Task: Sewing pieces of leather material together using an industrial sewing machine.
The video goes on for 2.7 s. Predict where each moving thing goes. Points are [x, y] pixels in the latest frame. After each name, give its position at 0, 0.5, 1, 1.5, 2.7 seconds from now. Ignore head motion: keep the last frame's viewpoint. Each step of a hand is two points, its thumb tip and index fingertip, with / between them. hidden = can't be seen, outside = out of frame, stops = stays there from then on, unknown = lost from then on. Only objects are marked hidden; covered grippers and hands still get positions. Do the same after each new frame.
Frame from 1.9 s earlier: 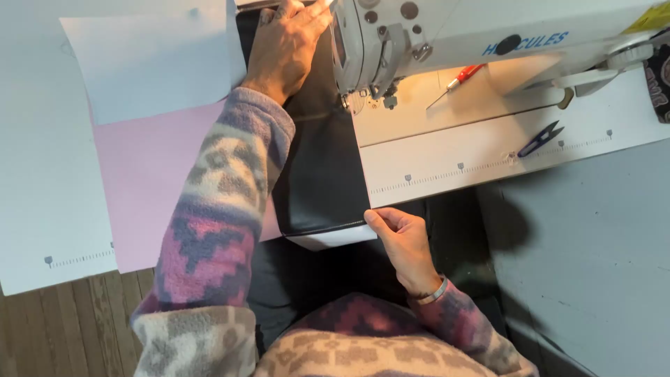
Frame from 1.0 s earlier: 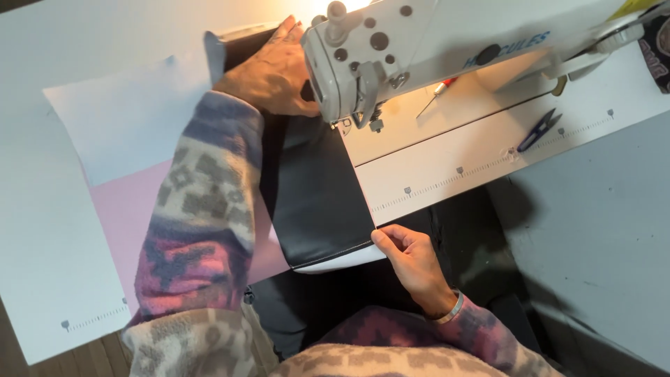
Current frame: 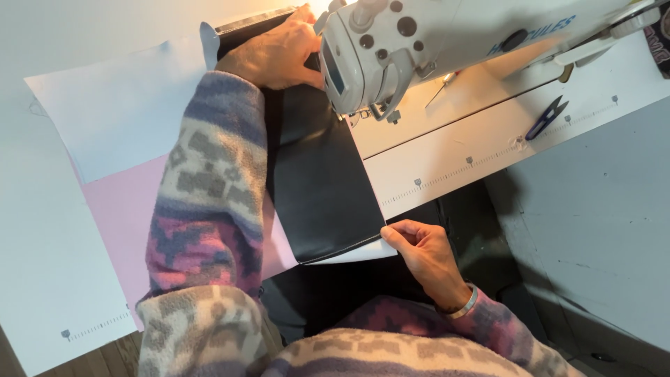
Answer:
black, pink and white leather piece: [295, 171] [290, 156] [291, 147] [288, 141] [276, 117]
left hand: [327, 82]/[317, 58] [329, 77]/[323, 55] [315, 63]/[313, 37] [304, 59]/[297, 40] [300, 33]/[294, 15]
right hand: [386, 232]/[378, 236] [385, 222]/[377, 226] [391, 232]/[388, 234] [394, 227]/[390, 228] [389, 238]/[388, 239]

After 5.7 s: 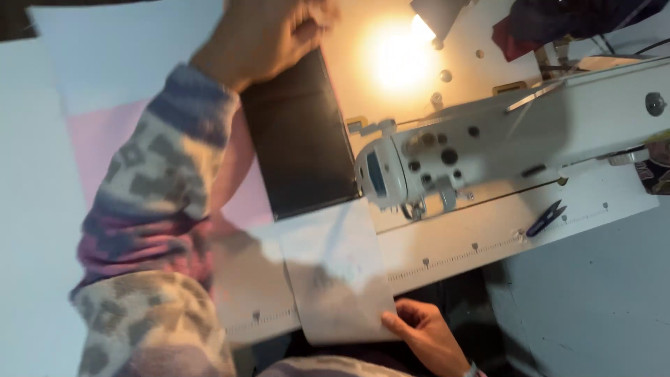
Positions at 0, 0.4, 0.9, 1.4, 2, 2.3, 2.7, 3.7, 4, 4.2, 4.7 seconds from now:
black, pink and white leather piece: [267, 147] [285, 163] [269, 210] [257, 201] [269, 141] [265, 145] [251, 224] [262, 231] [249, 219] [243, 219] [244, 224]
left hand: [329, 26]/[324, 12] [287, 199]/[276, 148] [328, 271]/[294, 207] [328, 239]/[340, 181] [276, 179]/[287, 130] [280, 193]/[273, 139] [331, 260]/[322, 201] [287, 221]/[331, 163] [355, 207]/[367, 175] [337, 192]/[356, 166] [341, 197]/[361, 166]
right hand: [385, 317]/[380, 319] [413, 294]/[406, 288] [476, 234]/[463, 220] [464, 253]/[456, 234] [361, 305]/[355, 287] [379, 283]/[372, 281] [445, 226]/[437, 221] [341, 245]/[337, 215] [336, 244]/[340, 203] [335, 244]/[349, 198] [351, 235]/[345, 208]

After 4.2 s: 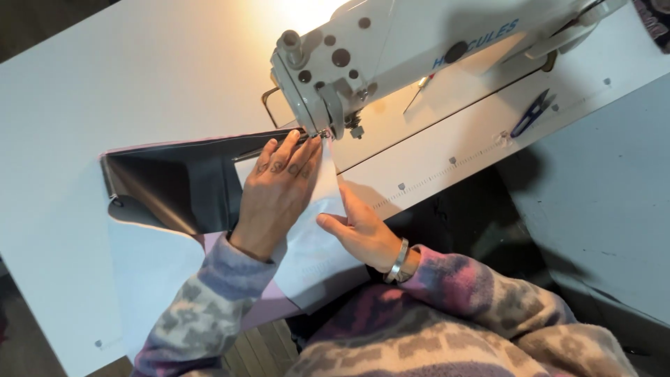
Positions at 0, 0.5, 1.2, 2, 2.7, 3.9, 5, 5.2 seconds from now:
left hand: [306, 171]/[316, 143] [310, 175]/[317, 140] [318, 171]/[322, 137] [310, 164]/[320, 145] [318, 159]/[329, 144] [317, 160]/[322, 149] [323, 183]/[321, 151] [323, 181]/[320, 151]
right hand: [320, 221]/[324, 175] [332, 209]/[323, 185] [328, 207]/[326, 214] [336, 154]/[338, 157] [339, 140]/[335, 147] [342, 209]/[349, 195] [357, 196]/[342, 184] [362, 168]/[331, 148]

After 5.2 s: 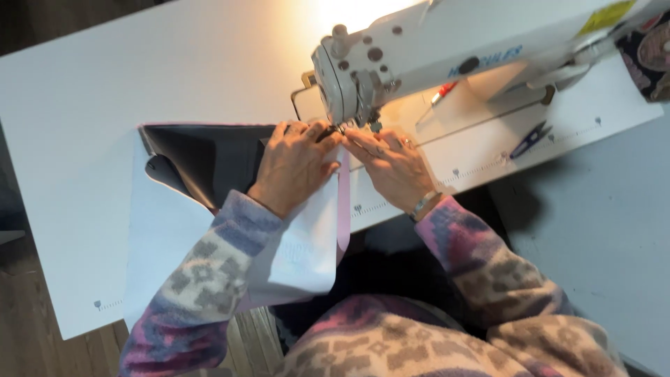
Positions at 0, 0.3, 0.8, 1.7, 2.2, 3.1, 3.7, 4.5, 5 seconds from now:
black, pink and white leather piece: [239, 183] [236, 191] [237, 193] [238, 194] [237, 202] [189, 169] [190, 162] [192, 154] [196, 154]
left hand: [336, 166]/[337, 137] [341, 173]/[334, 137] [327, 159]/[339, 135] [327, 179]/[340, 153] [349, 186]/[334, 150] [310, 189]/[318, 151] [309, 182]/[319, 150] [308, 182]/[319, 149] [305, 192]/[321, 153]
right hand: [372, 161]/[346, 138] [368, 158]/[344, 136] [367, 153]/[345, 130] [376, 144]/[343, 133] [368, 146]/[338, 135] [351, 167]/[333, 138] [351, 163]/[331, 141] [350, 162]/[331, 140] [356, 168]/[328, 144]

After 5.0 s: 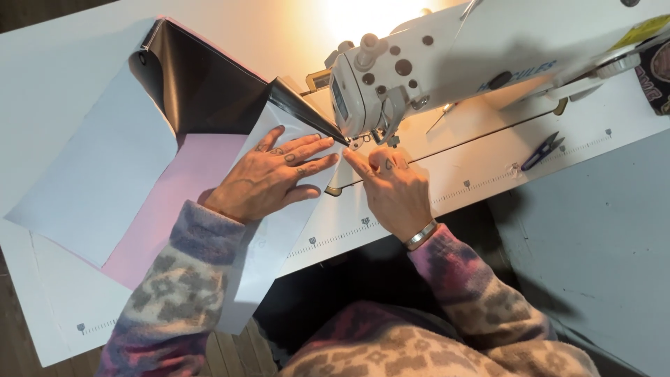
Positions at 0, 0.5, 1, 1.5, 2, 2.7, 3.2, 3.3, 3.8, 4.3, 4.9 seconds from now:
black, pink and white leather piece: [199, 155] [196, 143] [208, 144] [200, 147] [197, 145] [202, 145] [202, 146] [201, 146] [201, 149] [206, 159] [207, 161]
left hand: [316, 198]/[335, 157] [311, 191]/[333, 158] [317, 181]/[342, 155] [315, 186]/[337, 159] [314, 180]/[336, 158] [314, 178]/[337, 157] [313, 174]/[336, 154] [314, 174]/[337, 153] [313, 178]/[338, 156] [316, 177]/[339, 154] [319, 173]/[340, 152]
right hand: [372, 174]/[344, 148] [385, 170]/[366, 154] [527, 116]/[567, 88] [521, 115]/[559, 88] [520, 125]/[558, 91] [518, 120]/[558, 93] [521, 124]/[560, 92] [524, 125]/[557, 91] [531, 126]/[533, 108] [525, 121]/[554, 91] [532, 122]/[540, 98]

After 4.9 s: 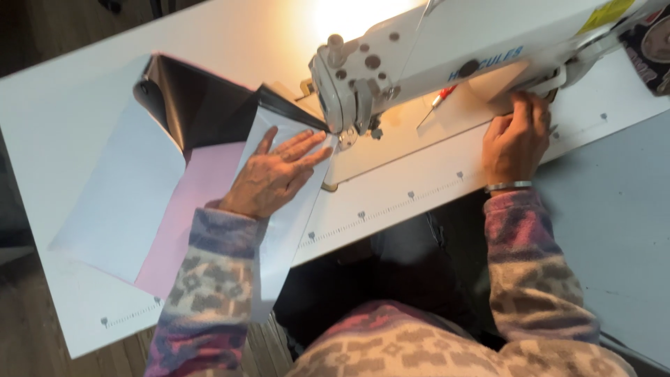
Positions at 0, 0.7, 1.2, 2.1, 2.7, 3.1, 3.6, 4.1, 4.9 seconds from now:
black, pink and white leather piece: [209, 165] [215, 170] [215, 176] [218, 199] [259, 233] [269, 231] [255, 224] stops
left hand: [311, 173]/[330, 152] [315, 176]/[334, 158] [317, 173]/[334, 153] [238, 212]/[236, 184] [286, 256]/[270, 259] [297, 261]/[278, 275] [335, 193]/[343, 163] [337, 182]/[342, 151] [340, 178]/[340, 148]
right hand: [515, 114]/[519, 91] [518, 114]/[519, 92] [512, 112]/[532, 83] [358, 265]/[360, 252] [371, 261]/[364, 259] [375, 264]/[370, 268] [365, 265]/[367, 276] [369, 264]/[364, 274] [374, 262]/[379, 279]

